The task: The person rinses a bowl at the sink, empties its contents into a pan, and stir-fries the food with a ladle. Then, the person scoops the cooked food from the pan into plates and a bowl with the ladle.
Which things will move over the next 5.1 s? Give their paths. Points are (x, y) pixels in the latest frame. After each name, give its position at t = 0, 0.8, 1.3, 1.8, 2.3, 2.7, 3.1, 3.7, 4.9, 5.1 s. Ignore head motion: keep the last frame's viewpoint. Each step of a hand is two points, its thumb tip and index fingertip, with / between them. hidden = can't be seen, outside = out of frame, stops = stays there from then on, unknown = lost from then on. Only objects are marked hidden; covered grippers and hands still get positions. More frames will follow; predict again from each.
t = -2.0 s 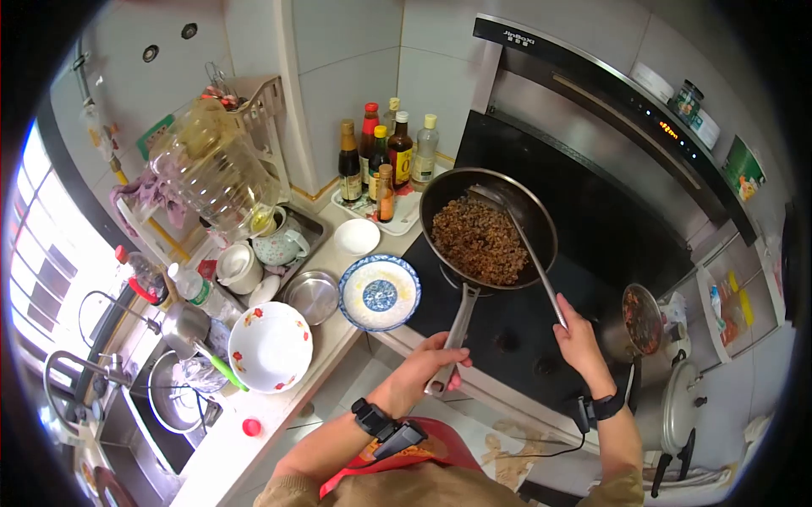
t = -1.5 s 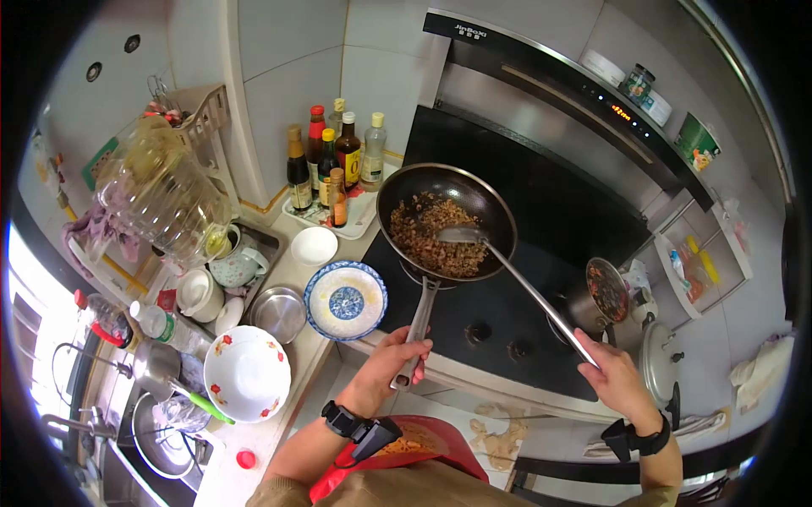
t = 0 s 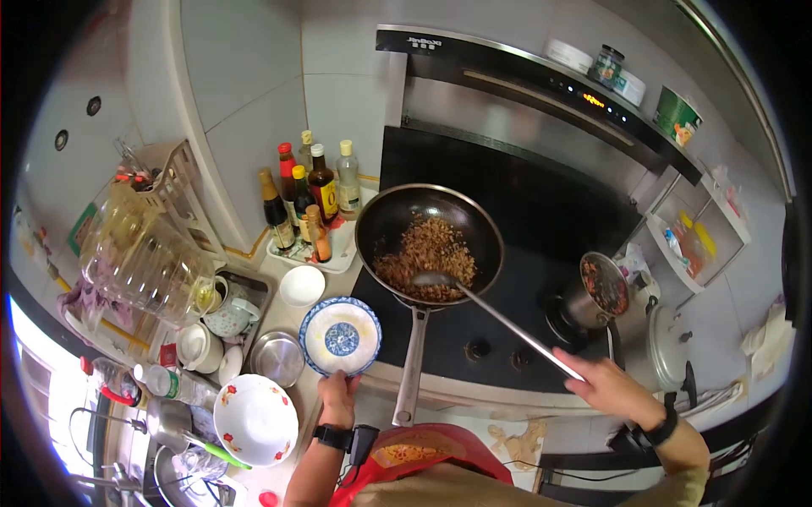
long steel ladle: (500, 317) (477, 308) (493, 288) (491, 305) (489, 272) (503, 286) (489, 299) (496, 305) (485, 283) (484, 279)
blue and white patterned bowl: (340, 337) (322, 323) (401, 241) (415, 243) (400, 225) (386, 220) (380, 224) (339, 226) (413, 245) (414, 243)
browned minced meat: (428, 259) (447, 249) (474, 234) (475, 256) (481, 248) (481, 247) (481, 247) (446, 245) (437, 244) (429, 244)
left hand: (343, 371)/(343, 363) (314, 368)/(304, 347) (384, 265)/(380, 252) (392, 259)/(384, 251) (388, 240)/(378, 222) (374, 242)/(365, 220) (361, 248)/(355, 221) (327, 257)/(309, 231) (388, 273)/(390, 258) (388, 268)/(391, 256)
right hand: (571, 388)/(558, 348) (519, 339)/(501, 325) (546, 389)/(539, 342) (553, 385)/(545, 351) (536, 357)/(532, 323) (563, 369)/(553, 336) (566, 360)/(551, 335) (533, 352)/(521, 330) (547, 385)/(542, 342) (534, 378)/(531, 335)

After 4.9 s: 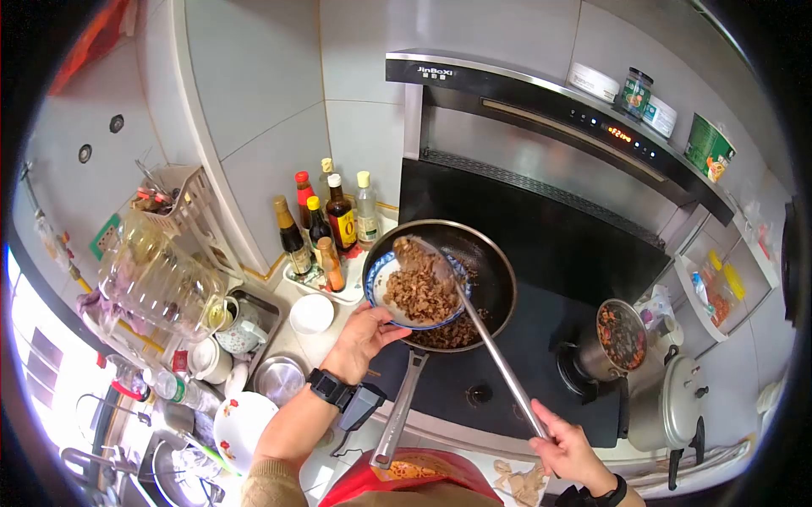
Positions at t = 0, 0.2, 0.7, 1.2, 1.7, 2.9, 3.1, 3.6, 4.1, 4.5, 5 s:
long steel ladle: (485, 336) (485, 331) (488, 328) (502, 329) (490, 327) (495, 339) (509, 347) (516, 350) (506, 303) (490, 330) (497, 323)
blue and white patterned bowl: (417, 288) (418, 287) (404, 266) (399, 253) (404, 263) (389, 267) (383, 262) (354, 257) (309, 336) (257, 412) (194, 473)
browned minced meat: (429, 299) (423, 296) (430, 297) (459, 307) (459, 307) (459, 307) (459, 307) (440, 301) (423, 294) stops
left hand: (389, 316)/(394, 300) (389, 311)/(393, 298) (379, 287)/(378, 254) (373, 270)/(374, 239) (374, 280)/(381, 253) (359, 283)/(369, 251) (354, 282)/(367, 248) (329, 284)/(324, 256) (296, 380)/(290, 358) (261, 457)/(252, 435) outside/(192, 491)
right hand: (533, 448)/(536, 403) (522, 438)/(527, 393) (540, 427)/(538, 388) (555, 422)/(549, 386) (544, 420)/(537, 385) (567, 409)/(552, 388) (578, 414)/(563, 391) (571, 429)/(562, 397) (546, 388)/(544, 351) (546, 405)/(539, 369) (516, 363)/(513, 328)

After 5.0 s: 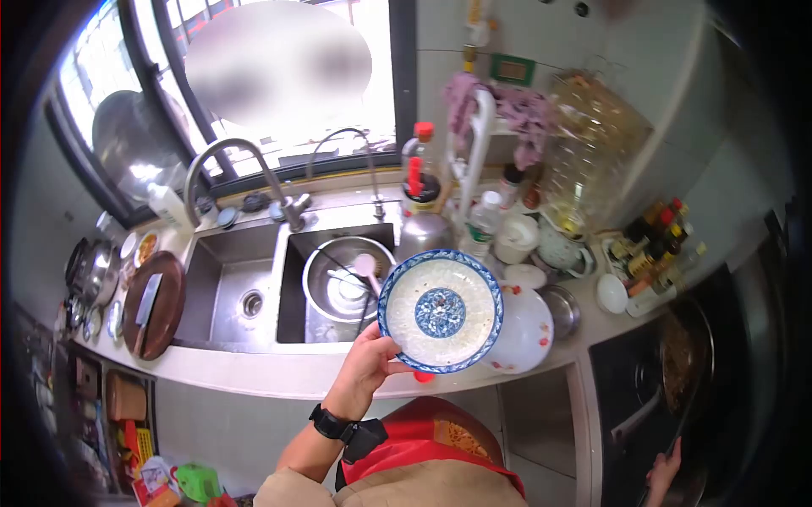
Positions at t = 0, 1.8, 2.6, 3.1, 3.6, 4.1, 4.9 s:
long steel ladle: (681, 425) (698, 406) (689, 432) (693, 436) (700, 426) (685, 392) (699, 426)
browned minced meat: (676, 360) (688, 373) (703, 379) (705, 368) (692, 366) (690, 368) (703, 369)
left hand: (397, 349)/(404, 319) (477, 331)/(474, 312) (638, 435)/(639, 431) (636, 408)/(638, 405) (637, 409)/(638, 406) (639, 408)/(638, 406) (640, 416)/(638, 414)
right hand: (663, 458)/(681, 437) (661, 461)/(680, 439) outside/(677, 482) outside/(684, 484) (663, 486)/(684, 465) (655, 478)/(678, 449) (671, 499)/(690, 471)

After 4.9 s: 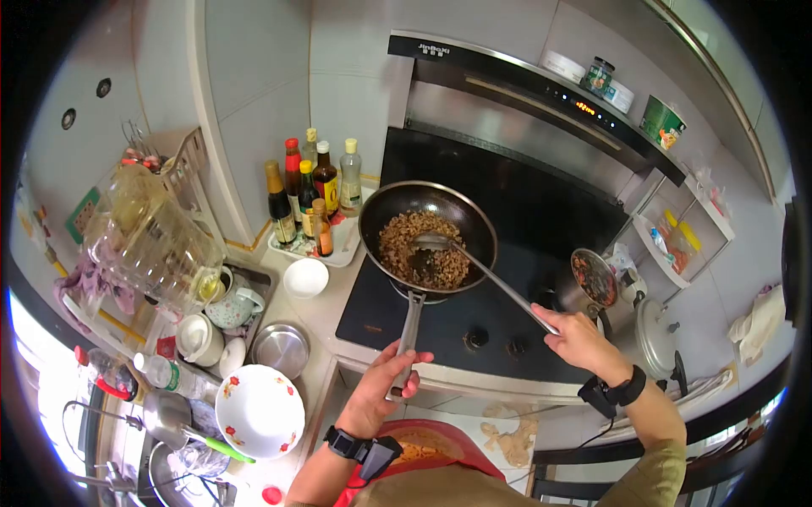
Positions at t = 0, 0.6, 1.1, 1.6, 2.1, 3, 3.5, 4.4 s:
long steel ladle: (491, 275) (494, 255) (494, 298) (499, 299) (510, 296) (500, 293) (507, 288) (495, 280)
browned minced meat: (422, 250) (423, 248) (430, 246) (427, 247) (441, 240) (452, 237) (436, 235) (421, 241)
left hand: (412, 352)/(415, 342) (411, 351)/(413, 344) (411, 353)/(414, 340) (415, 355)/(412, 342) (404, 260)/(402, 258) (401, 227)/(398, 224) (442, 240)/(439, 240) (392, 339)/(395, 340)
right hand: (554, 338)/(538, 305) (517, 324)/(518, 292) (557, 357)/(544, 319) (539, 344)/(527, 318) (564, 365)/(549, 337) (562, 371)/(546, 340) (557, 357)/(544, 330) (561, 363)/(551, 323)

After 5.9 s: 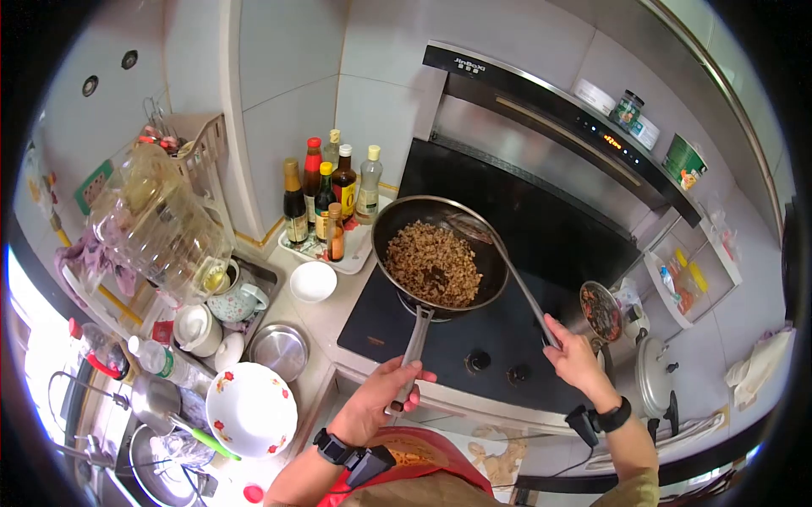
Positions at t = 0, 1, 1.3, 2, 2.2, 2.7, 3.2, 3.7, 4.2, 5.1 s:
long steel ladle: (518, 279) (535, 314) (514, 304) (504, 266) (485, 287) (481, 309) (468, 282) (534, 310) (512, 268) (520, 316)
browned minced meat: (433, 264) (436, 269) (434, 270) (433, 265) (431, 267) (431, 267) (437, 270) (460, 273) (454, 270) (447, 282)
left hand: (418, 362)/(429, 375) (415, 365)/(427, 379) (419, 367)/(432, 379) (421, 372)/(425, 375) (420, 370)/(426, 375) (419, 367)/(432, 379) (409, 368)/(419, 367) (473, 369)/(462, 363) (491, 360)/(481, 348) (315, 445)/(313, 437)
right hand: (547, 353)/(547, 320) (602, 389)/(592, 351) (573, 365)/(562, 331) (526, 333)/(528, 302) (522, 353)/(518, 317) (535, 385)/(527, 346) (513, 351)/(502, 316) (560, 371)/(558, 337) (537, 330)/(535, 301) (594, 388)/(583, 353)

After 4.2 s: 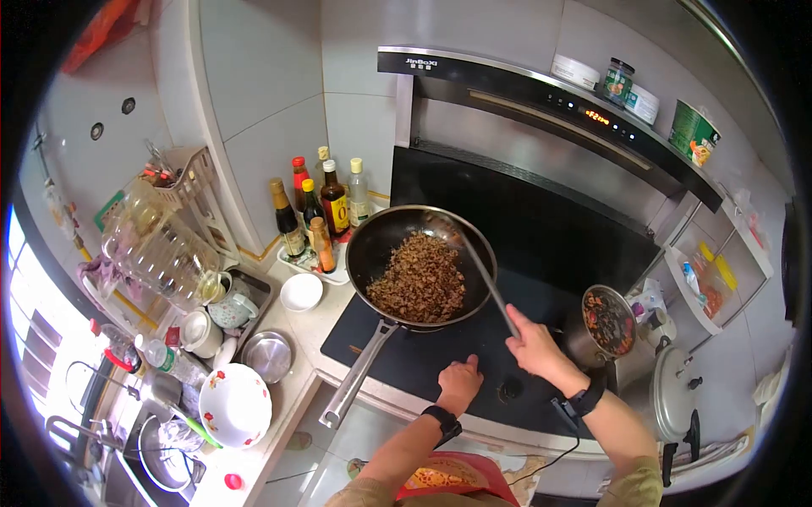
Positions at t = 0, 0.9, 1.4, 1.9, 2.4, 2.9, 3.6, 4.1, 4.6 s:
long steel ladle: (485, 274) (481, 328) (484, 303) (433, 339) (456, 335) (474, 304) (474, 311) (425, 296) (462, 302)
white bowl with red flowers: (235, 406) (235, 406) (241, 407) (164, 430) (241, 361) (370, 268) (368, 273) (280, 331) (283, 340)
browned minced meat: (417, 278) (402, 290) (394, 285) (385, 276) (406, 271) (411, 215) (369, 276) (284, 333) (288, 342)
left hand: (479, 374)/(469, 361) (285, 442)/(288, 435) (248, 438)/(247, 432) (206, 482)/(200, 462) (250, 415)/(254, 406) (350, 296)/(354, 276) (347, 305)/(348, 286) (261, 372)/(260, 354) (261, 382)/(263, 360)
right hand: (513, 343)/(514, 310) (568, 418)/(557, 375) (524, 404)/(525, 362) (467, 370)/(456, 350) (494, 378)/(478, 353) (521, 411)/(517, 355) (517, 434)/(523, 380) (477, 386)/(467, 343) (508, 388)/(499, 346)

